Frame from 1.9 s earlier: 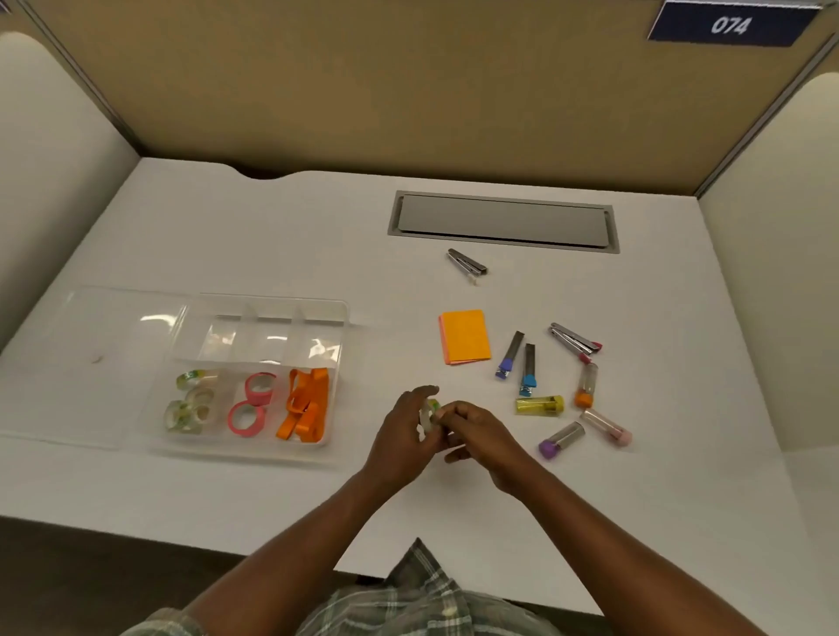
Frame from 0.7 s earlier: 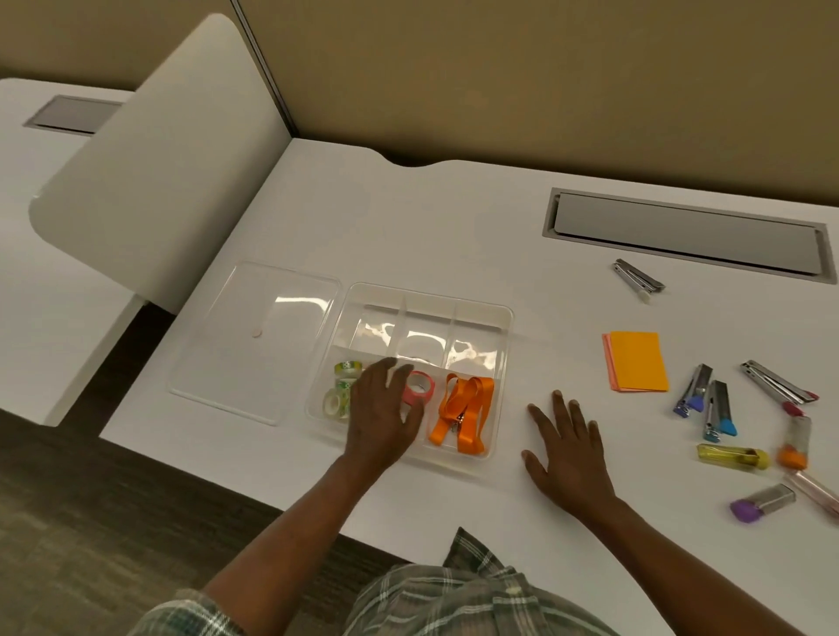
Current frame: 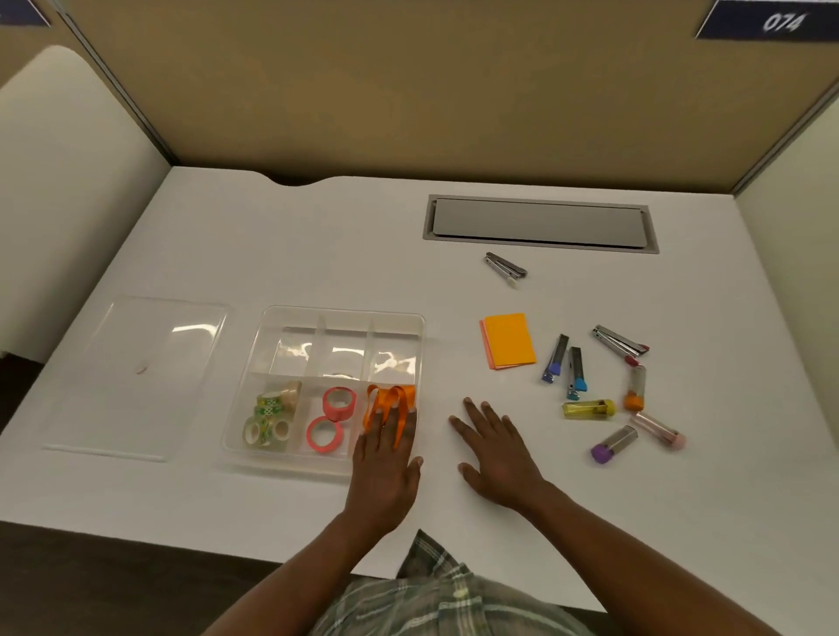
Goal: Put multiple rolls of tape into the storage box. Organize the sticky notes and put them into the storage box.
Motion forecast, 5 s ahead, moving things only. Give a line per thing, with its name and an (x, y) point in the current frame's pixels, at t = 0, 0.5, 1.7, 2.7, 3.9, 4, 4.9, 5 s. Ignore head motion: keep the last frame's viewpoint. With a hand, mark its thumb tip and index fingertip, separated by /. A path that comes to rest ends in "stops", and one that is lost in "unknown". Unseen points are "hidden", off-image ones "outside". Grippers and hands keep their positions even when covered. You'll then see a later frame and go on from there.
orange sticky note pad: (509, 340) (509, 340) (485, 377) (465, 388) (505, 401) (516, 413) (516, 439) (512, 428)
pink sticky note pad: (485, 345) (485, 345) (485, 345) (511, 325) (544, 392) (537, 387) (515, 431) (512, 401)
left hand: (417, 456)/(405, 409) (453, 462)/(430, 411) (480, 377)/(467, 367) (455, 378)/(458, 379) (494, 392)/(488, 380) (503, 399)/(495, 389) (499, 440)/(502, 433) (492, 429)/(494, 421)
right hand: (458, 460)/(454, 412) (487, 441)/(485, 410) (500, 381)/(492, 367) (529, 328)/(525, 328) (559, 375)/(557, 376) (546, 387)/(545, 385) (540, 440)/(531, 429) (535, 427)/(532, 415)

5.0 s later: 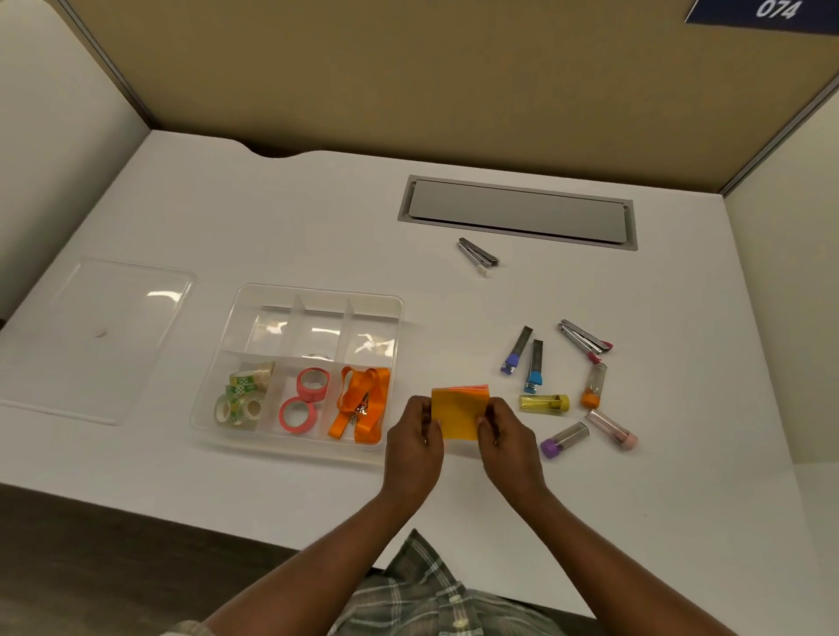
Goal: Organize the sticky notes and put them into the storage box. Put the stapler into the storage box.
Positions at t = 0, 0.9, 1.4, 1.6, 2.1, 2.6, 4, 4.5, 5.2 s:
orange sticky note pad: (459, 416) (376, 339) stops
blue mini stapler: (535, 366) (535, 366) (535, 366) (539, 357) (510, 396) (439, 371) (293, 310) (316, 316) (310, 332)
purple mini stapler: (518, 350) (518, 350) (518, 350) (518, 350) (518, 350) (514, 355) (330, 313) (328, 329) (325, 330)
left hand: (435, 415)/(437, 407) (362, 336)/(355, 320) (415, 362)/(406, 338) (456, 380)/(451, 358) (509, 397)/(508, 339) (446, 384)/(450, 380) (283, 300)/(284, 293) (312, 311)/(312, 300) (361, 299)/(361, 292)
right hand: (479, 416)/(479, 404) (423, 441)/(440, 390) (524, 367)/(548, 341) (546, 366)/(555, 348) (508, 365)/(502, 366) (534, 361)/(511, 337) (310, 297)/(318, 278) (309, 296)/(315, 287) (363, 292)/(362, 294)

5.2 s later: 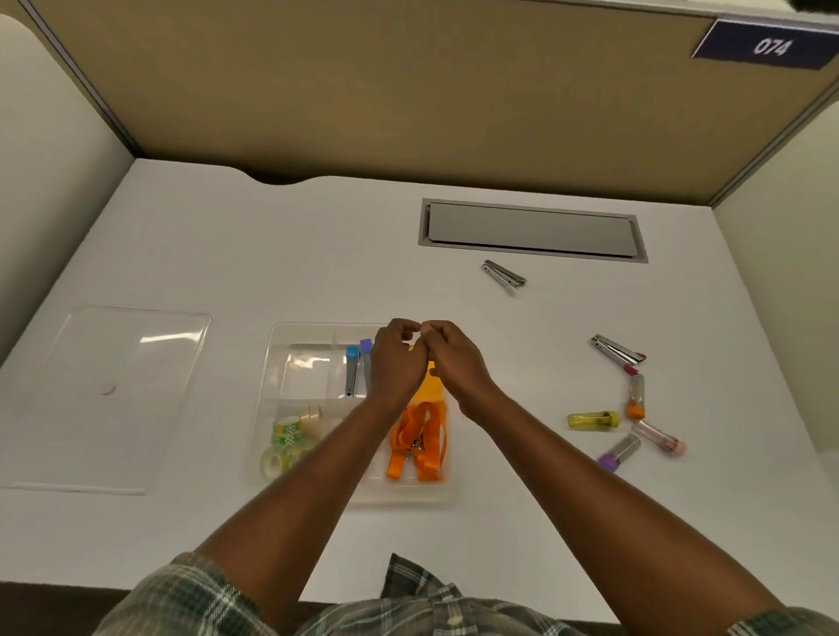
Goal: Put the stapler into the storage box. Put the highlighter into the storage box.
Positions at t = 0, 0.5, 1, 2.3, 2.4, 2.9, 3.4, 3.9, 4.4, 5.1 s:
pink mini stapler: (617, 353) (617, 353) (613, 350) (446, 370) (421, 375) (340, 374) (345, 352) (349, 346) (357, 352) (356, 368)
white mini stapler: (503, 275) (503, 275) (503, 275) (506, 275) (503, 275) (502, 282) (428, 312) (380, 348) hidden hidden
left hand: (422, 334)/(418, 326) (547, 380)/(547, 382) (569, 401)/(570, 406) (455, 376)/(455, 376) (436, 378)/(436, 375) (351, 369)/(355, 373) (346, 348)/(343, 347) (354, 350)/(343, 348) (350, 353)/(350, 357) (449, 367)/(439, 367)
right hand: (427, 328)/(420, 328) (605, 377)/(610, 371) (632, 365)/(632, 349) (508, 299)/(526, 278) (504, 298)/(522, 280) (496, 279)/(512, 276) (434, 286)/(435, 280) (367, 332)/(369, 331) (366, 349)/(368, 343) (453, 364)/(452, 352)

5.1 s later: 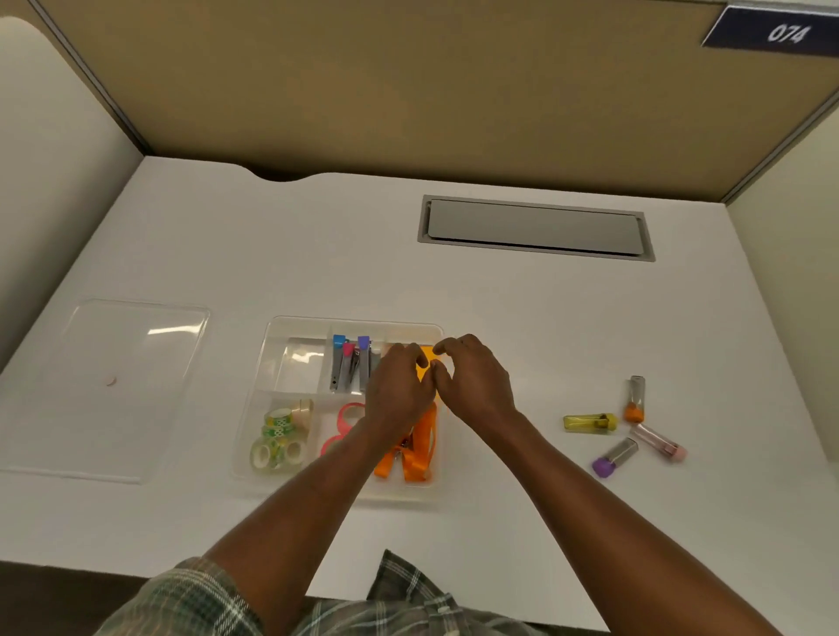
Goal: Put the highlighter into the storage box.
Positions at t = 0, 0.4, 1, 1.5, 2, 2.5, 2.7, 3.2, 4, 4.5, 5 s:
yellow tube: (590, 424) (590, 424) (599, 429) (542, 413) (399, 382) (296, 345) (295, 347) (293, 352) (290, 359) stops
purple-capped tube: (615, 458) (618, 465) (622, 476) (581, 426) (430, 386) (303, 356) (304, 350) (308, 353) (314, 359) stops
orange-capped tube: (636, 399) (636, 399) (636, 399) (636, 399) (636, 399) (636, 399) (636, 399) (636, 399) (636, 399) (612, 404) (573, 407)
pink-capped tube: (658, 442) (658, 442) (658, 442) (658, 442) (658, 442) (658, 442) (658, 442) (658, 442) (653, 446) (649, 449) (633, 432)
left hand: (440, 365)/(430, 365) (567, 416)/(556, 400) (583, 438)/(581, 423) (538, 410)/(558, 417) (386, 366)/(404, 383) (277, 314)/(309, 341) (282, 309)/(310, 338) (320, 309)/(325, 332) (642, 411)/(638, 386) (602, 430)/(622, 416) (581, 437)/(591, 407)
right hand: (444, 362)/(443, 349) (590, 426)/(585, 408) (631, 477)/(619, 459) (590, 410)/(577, 406) (409, 378)/(408, 365) (296, 340)/(296, 338) (295, 332)/(285, 350) (336, 322)/(333, 335) (664, 418)/(663, 411) (666, 463)/(668, 448) (641, 432)/(644, 420)

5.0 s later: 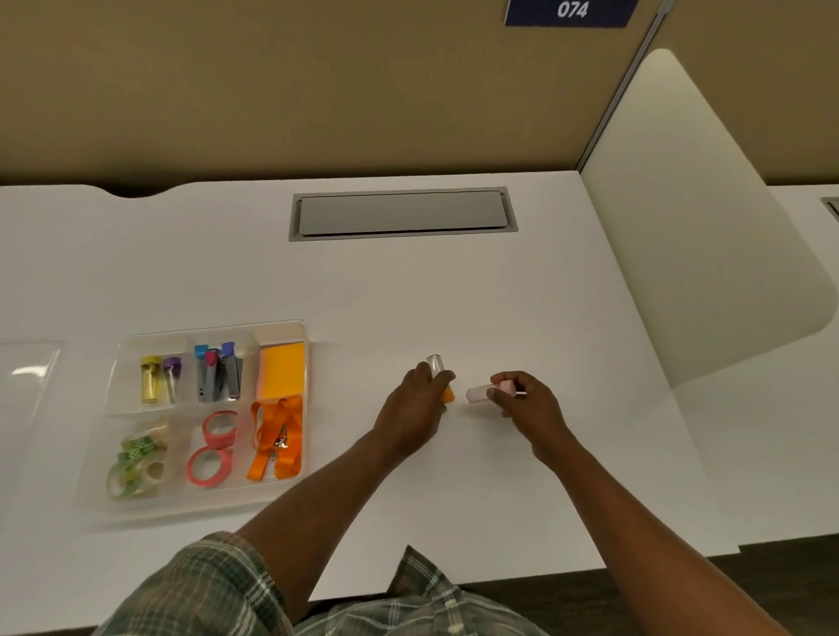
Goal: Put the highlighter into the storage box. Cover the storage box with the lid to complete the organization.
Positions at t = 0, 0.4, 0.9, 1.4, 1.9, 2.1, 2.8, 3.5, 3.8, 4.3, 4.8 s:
orange-capped tube: (440, 378) (351, 367) (348, 367) stops
pink-capped tube: (490, 391) (376, 355) (198, 373) (170, 375) (363, 352) stops
clear compartment storage box: (204, 416) (204, 416) (204, 416) (204, 416) (204, 416) (204, 416) (220, 418) (355, 393) (398, 395) stops
clear plastic lid: (20, 400) (20, 400) (20, 400) (20, 400) (20, 400) (20, 400) outside (96, 273) (239, 213) (414, 324) (398, 382)
left hand: (438, 404)/(445, 374) (331, 359)/(328, 369) (144, 362)/(177, 375) (85, 336)/(133, 352) (75, 386)/(81, 389) (54, 428)/(36, 425) (34, 488)/(37, 475) (172, 354)/(166, 352) (258, 317)/(248, 316) (320, 359)/(316, 326) (318, 404)/(315, 387)
right hand: (488, 389)/(491, 377) (350, 350)/(370, 338) (171, 356)/(166, 350) (140, 343)/(153, 335) (205, 341)/(215, 333) (247, 347)/(267, 321) (302, 378)/(314, 371) (436, 360)/(439, 354) (479, 361)/(482, 357) (517, 323)/(498, 327) (489, 382)/(486, 374)

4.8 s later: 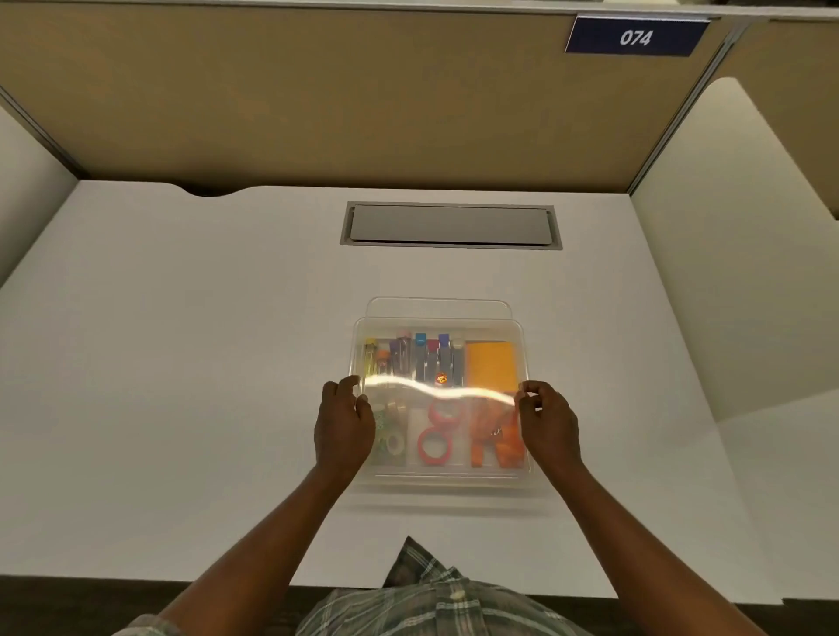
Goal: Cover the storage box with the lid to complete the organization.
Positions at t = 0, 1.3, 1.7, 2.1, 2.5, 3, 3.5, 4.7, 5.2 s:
left hand: (359, 398)/(356, 382) (336, 331)/(345, 335) (351, 332)/(349, 331) (354, 341)/(354, 324) (356, 320)/(360, 321) (363, 313)/(368, 315) (375, 309)/(369, 320) (421, 428)/(374, 372) (442, 439)/(407, 385)
right hand: (525, 395)/(522, 387) (521, 351)/(520, 355) (526, 367)/(531, 362) (524, 369)/(524, 365) (524, 332)/(520, 328) (518, 316)/(517, 328) (515, 320)/(517, 333) (480, 413)/(527, 377) (451, 436)/(502, 392)

